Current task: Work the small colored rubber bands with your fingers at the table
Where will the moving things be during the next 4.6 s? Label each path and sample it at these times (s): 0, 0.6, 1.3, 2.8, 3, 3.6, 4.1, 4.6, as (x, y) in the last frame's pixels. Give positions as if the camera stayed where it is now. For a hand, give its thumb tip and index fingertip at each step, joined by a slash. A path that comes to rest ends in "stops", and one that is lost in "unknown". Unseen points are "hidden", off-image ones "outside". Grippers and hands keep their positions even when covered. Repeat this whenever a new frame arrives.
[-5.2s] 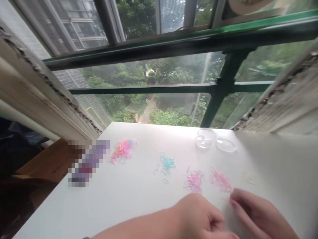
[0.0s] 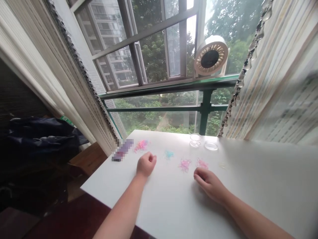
small pink rubber band: hidden hidden hidden (152, 145) (184, 160) (196, 173) (195, 173) (194, 171)
left hand: (154, 157)/(152, 163) (141, 153)/(141, 152) (149, 150)/(149, 151) (151, 146)/(151, 145) (182, 160)/(183, 160) (194, 173)/(195, 174) (194, 174)/(195, 173) (190, 171)/(194, 172)
right hand: (194, 176)/(199, 182) (195, 178)/(199, 183) (195, 177)/(199, 182) (196, 177)/(201, 184) (195, 175)/(195, 176) (196, 171)/(199, 177) stops

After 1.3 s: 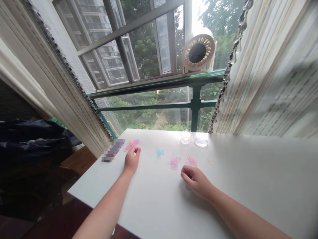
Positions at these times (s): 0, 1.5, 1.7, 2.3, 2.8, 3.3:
small pink rubber band: hidden (142, 144) (172, 157) (184, 171) (183, 170) (182, 168)
left hand: (139, 149)/(139, 150) (141, 145)/(141, 144) (170, 158)/(171, 158) (182, 170)/(183, 171) (181, 171)/(183, 171) (178, 168)/(181, 169)
right hand: (183, 174)/(187, 179) (184, 174)/(188, 180) (183, 172)/(183, 173) (184, 169)/(187, 174) stops

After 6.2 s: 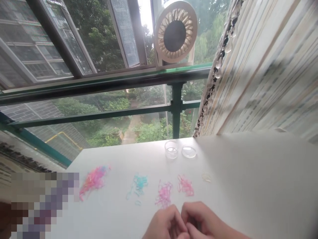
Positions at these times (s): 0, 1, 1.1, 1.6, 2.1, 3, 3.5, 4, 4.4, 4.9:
right hand: (186, 229)/(189, 231) (190, 216)/(195, 220) (197, 219)/(203, 221) (257, 230)/outside (257, 223)/(268, 233) (250, 233)/outside (249, 232)/outside (249, 234)/outside (252, 236)/outside (255, 238)/outside

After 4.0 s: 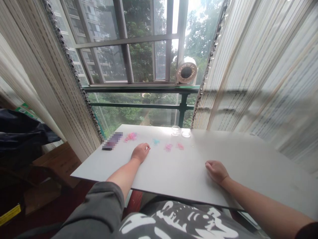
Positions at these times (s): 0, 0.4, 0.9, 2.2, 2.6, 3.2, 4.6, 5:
small pink rubber band: hidden hidden hidden hidden (128, 142) (152, 137) (180, 150) hidden
left hand: (149, 149)/(149, 149) (150, 147)/(150, 148) (150, 147)/(151, 147) (134, 144)/(129, 141) (128, 142)/(129, 143) (151, 137)/(151, 137) (160, 144)/(160, 145) (139, 141)/(139, 140)
right hand: (206, 164)/(212, 171) (206, 164)/(213, 171) (207, 164)/(214, 170) (213, 164)/(221, 172) (206, 163)/(214, 170) (181, 164)/(183, 164) (183, 153)/(181, 155) (186, 150)/(185, 151)

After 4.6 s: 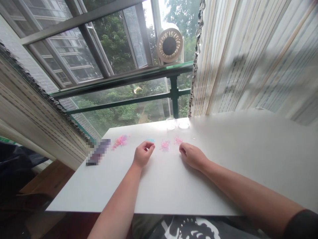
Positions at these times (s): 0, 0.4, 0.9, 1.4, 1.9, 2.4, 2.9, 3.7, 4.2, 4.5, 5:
small pink rubber band: hidden hidden hidden (134, 142) (177, 150) (179, 151) (177, 151) (177, 152) (178, 153) stops
left hand: (154, 146)/(154, 146) (130, 145)/(130, 145) (127, 149)/(127, 149) (134, 144)/(134, 143) (176, 152)/(176, 151) (176, 154)/(179, 153) (175, 153)/(178, 153) (174, 154)/(177, 154) (174, 155)/(177, 155) stops
right hand: (183, 150)/(181, 153) (187, 145)/(185, 146) (185, 147)/(186, 150) (183, 148)/(185, 151) (181, 151)/(182, 154) (181, 151)/(182, 154) (180, 152)/(180, 155) (180, 153)/(181, 156) stops

